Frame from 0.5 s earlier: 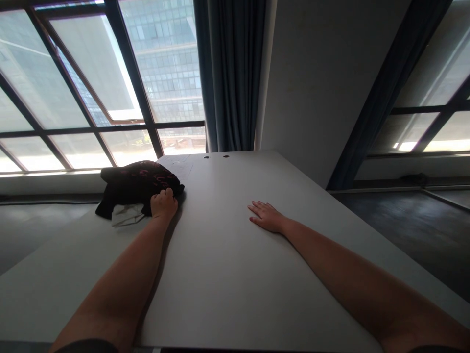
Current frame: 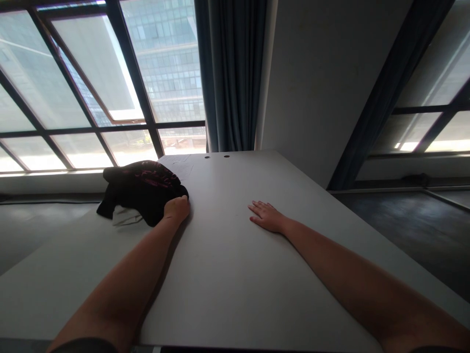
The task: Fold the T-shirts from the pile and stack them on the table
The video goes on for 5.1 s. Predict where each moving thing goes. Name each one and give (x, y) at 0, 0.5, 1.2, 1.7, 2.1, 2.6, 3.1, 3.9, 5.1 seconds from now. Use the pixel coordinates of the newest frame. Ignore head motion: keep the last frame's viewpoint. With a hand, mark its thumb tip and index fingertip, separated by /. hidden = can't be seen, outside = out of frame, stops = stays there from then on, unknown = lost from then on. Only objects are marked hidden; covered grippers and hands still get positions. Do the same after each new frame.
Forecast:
black T-shirt with pink lettering: (149, 188) (153, 190) (161, 190) (178, 195) (180, 197) (184, 198) (191, 204) (212, 215) (215, 219)
left hand: (188, 201)/(185, 203) (193, 201)/(189, 196) (199, 203)/(198, 204) (217, 210)/(217, 206) (199, 205)/(196, 201) (202, 206)/(202, 208) (216, 216)/(217, 216) (209, 203)/(208, 192) (211, 207)/(211, 209)

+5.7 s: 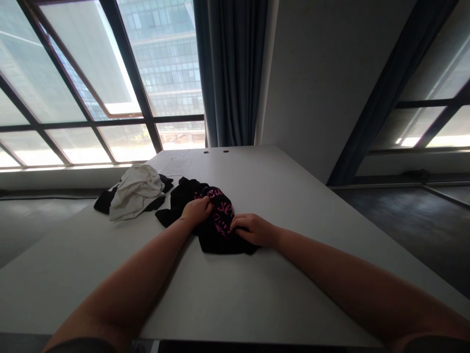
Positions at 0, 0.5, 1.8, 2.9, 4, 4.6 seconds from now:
black T-shirt with pink lettering: (213, 218) (212, 219) (214, 223) (217, 226) stops
left hand: (211, 203)/(209, 206) (209, 201)/(209, 188) (211, 203)/(213, 194) (213, 202)/(214, 200) (216, 201)/(210, 183) (216, 200)/(210, 183)
right hand: (237, 231)/(232, 234) (237, 245)/(242, 244) (228, 239)/(218, 233) (230, 235)/(229, 237) (233, 225)/(226, 224) (233, 224)/(224, 214)

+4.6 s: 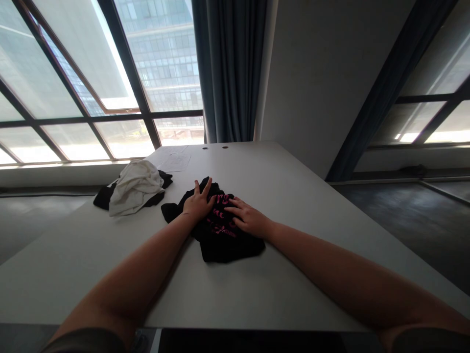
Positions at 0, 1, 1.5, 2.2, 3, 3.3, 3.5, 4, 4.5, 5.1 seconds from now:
black T-shirt with pink lettering: (217, 223) (218, 223) (219, 224) (226, 231) (227, 228) (226, 225) (226, 223) (227, 224) (228, 223) (228, 231)
left hand: (216, 196)/(209, 178) (215, 196)/(208, 196) (214, 197)/(207, 197) (222, 209)/(217, 202) (219, 201)/(218, 191) (210, 194)/(207, 178) (208, 194)/(202, 173) (208, 195)/(197, 172) (204, 192)/(196, 171) (212, 199)/(214, 198)
right hand: (233, 219)/(223, 209) (233, 220)/(224, 210) (235, 218)/(227, 203) (234, 208)/(235, 186) (237, 208)/(241, 181) (239, 207)/(245, 178) (240, 204)/(250, 177) (246, 197)/(257, 173) (257, 190)/(269, 168) (251, 199)/(247, 189)

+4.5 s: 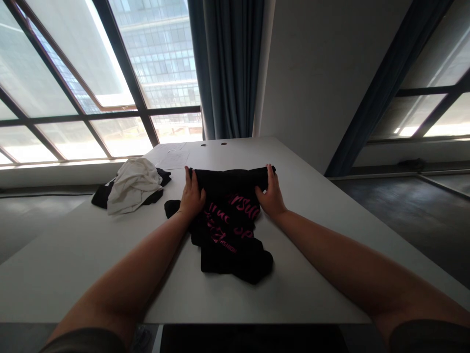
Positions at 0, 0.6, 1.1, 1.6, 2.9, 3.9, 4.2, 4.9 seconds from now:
left hand: (203, 188)/(194, 168) (211, 196)/(213, 195) (194, 183)/(194, 188) (196, 186)/(194, 181) (215, 204)/(220, 202) (195, 190)/(193, 188) (183, 186)/(181, 185) (173, 187)/(173, 181)
right hand: (257, 186)/(268, 163) (250, 195)/(246, 185) (255, 186)/(257, 177) (253, 190)/(250, 186) (238, 215)/(235, 199) (251, 202)/(258, 199) (253, 202)/(251, 195) (255, 204)/(253, 197)

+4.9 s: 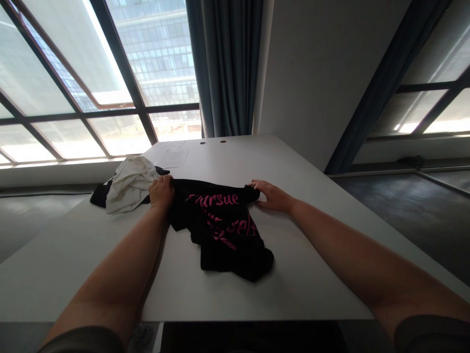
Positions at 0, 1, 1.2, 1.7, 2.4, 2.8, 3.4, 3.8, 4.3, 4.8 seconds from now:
left hand: (172, 185)/(172, 179) (177, 185)/(176, 180) (180, 182)/(178, 178) (201, 192)/(205, 179) (203, 193)/(199, 177) (201, 190)/(196, 173) (202, 193)/(199, 176) (201, 194)/(201, 179) (200, 193)/(201, 181) (200, 194)/(202, 185)
right hand: (255, 202)/(252, 195) (265, 180)/(268, 177) (264, 184)/(263, 176) (249, 196)/(244, 178) (247, 201)/(242, 186) (247, 201)/(242, 186) (251, 196)/(259, 180) (257, 195)/(259, 189) (255, 195)/(264, 175) (254, 196)/(263, 184)

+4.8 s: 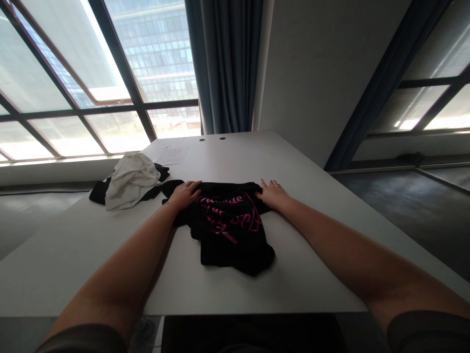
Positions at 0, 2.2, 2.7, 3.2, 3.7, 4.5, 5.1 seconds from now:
black T-shirt with pink lettering: (225, 219) (234, 213) (232, 216) (232, 215) (233, 217) (233, 215) (237, 210)
left hand: (200, 190)/(201, 181) (198, 191)/(201, 186) (198, 191)/(201, 185) (198, 191)/(201, 185) (198, 191)/(200, 185) (211, 193)/(210, 196) (226, 204)/(231, 197)

